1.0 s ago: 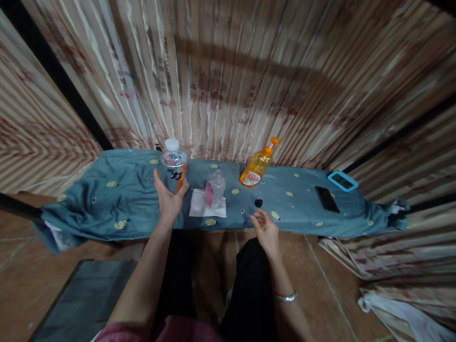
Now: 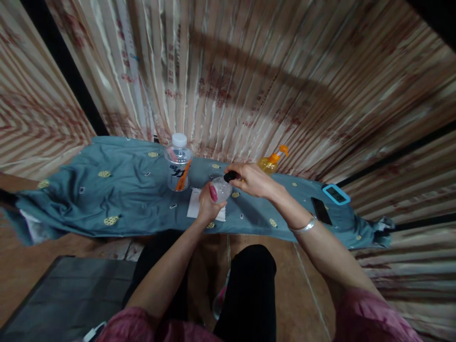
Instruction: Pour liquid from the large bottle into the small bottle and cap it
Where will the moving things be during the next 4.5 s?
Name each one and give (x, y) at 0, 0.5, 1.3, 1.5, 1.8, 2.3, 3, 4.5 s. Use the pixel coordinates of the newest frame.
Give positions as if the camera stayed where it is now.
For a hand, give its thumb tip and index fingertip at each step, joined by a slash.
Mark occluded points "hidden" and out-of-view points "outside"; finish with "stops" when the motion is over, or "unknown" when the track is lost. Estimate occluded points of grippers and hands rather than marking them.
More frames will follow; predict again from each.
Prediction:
white paper tissue: (204, 206) (204, 206) (204, 206) (204, 206) (204, 206) (204, 206) (215, 211) (237, 191)
right hand: (227, 183)/(224, 175) (222, 186)/(226, 176) (224, 184)/(230, 178) (223, 187)/(227, 179) (223, 187)/(227, 179) (223, 183)/(228, 179) (216, 204)/(219, 199) (226, 192)/(245, 182)

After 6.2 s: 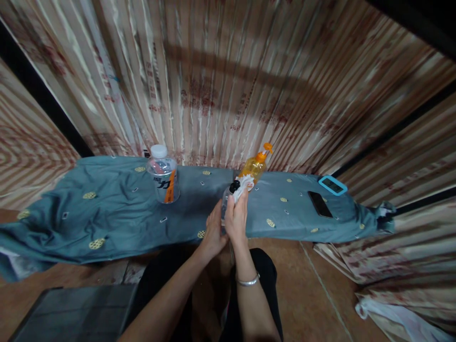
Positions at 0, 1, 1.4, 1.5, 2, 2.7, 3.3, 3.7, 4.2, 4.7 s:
small clear bottle with pink label: (229, 203) (233, 202) (231, 204) (230, 204) (233, 203) (234, 204) (226, 206) (223, 204) (232, 199) (249, 189)
small black cap: (234, 186) (239, 189) (236, 188) (238, 188) (239, 189) (239, 190) (225, 187) (221, 184) (235, 180) (256, 175)
white paper tissue: (242, 188) (240, 210) (240, 196) (237, 199) (236, 212) (235, 218) (234, 223) (228, 231) (244, 226) (252, 213)
left hand: (233, 227)/(223, 202) (233, 217)/(227, 194) (231, 214)/(225, 195) (231, 212)/(226, 195) (221, 212)/(222, 194) (226, 217)/(227, 197) (229, 218)/(222, 208) (228, 214)/(219, 204) (236, 208)/(228, 197) (250, 200)/(245, 189)
right hand: (226, 197)/(238, 183) (238, 200)/(239, 196) (237, 202)/(243, 189) (233, 202)/(243, 187) (230, 212)/(237, 201) unknown

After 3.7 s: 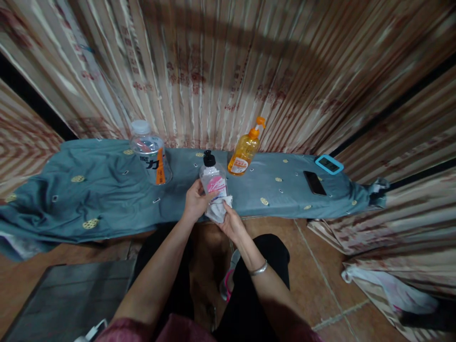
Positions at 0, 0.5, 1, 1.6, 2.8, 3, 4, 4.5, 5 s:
large clear bottle with white cap: (150, 155) (150, 155) (150, 155) (150, 155) (150, 155) (162, 158) (204, 179) (205, 174) (191, 176)
small clear bottle with pink label: (213, 181) (224, 177) (243, 168) (244, 171) stops
small black cap: (209, 160) (225, 157) (249, 153) (253, 154) stops
white paper tissue: (219, 208) (236, 203) (244, 193) hidden (225, 196) (222, 194) (186, 168) (193, 155) (212, 180)
left hand: (219, 192)/(211, 183) (229, 187)/(221, 177) (243, 179)/(239, 169) (243, 181)/(236, 166) (171, 159)/(127, 144) (179, 164)/(149, 147) (206, 183)/(204, 176) (213, 191)/(196, 169) (204, 182)/(183, 166)
right hand: (218, 202)/(214, 200) (234, 198)/(231, 196) (244, 189)/(243, 187) unknown

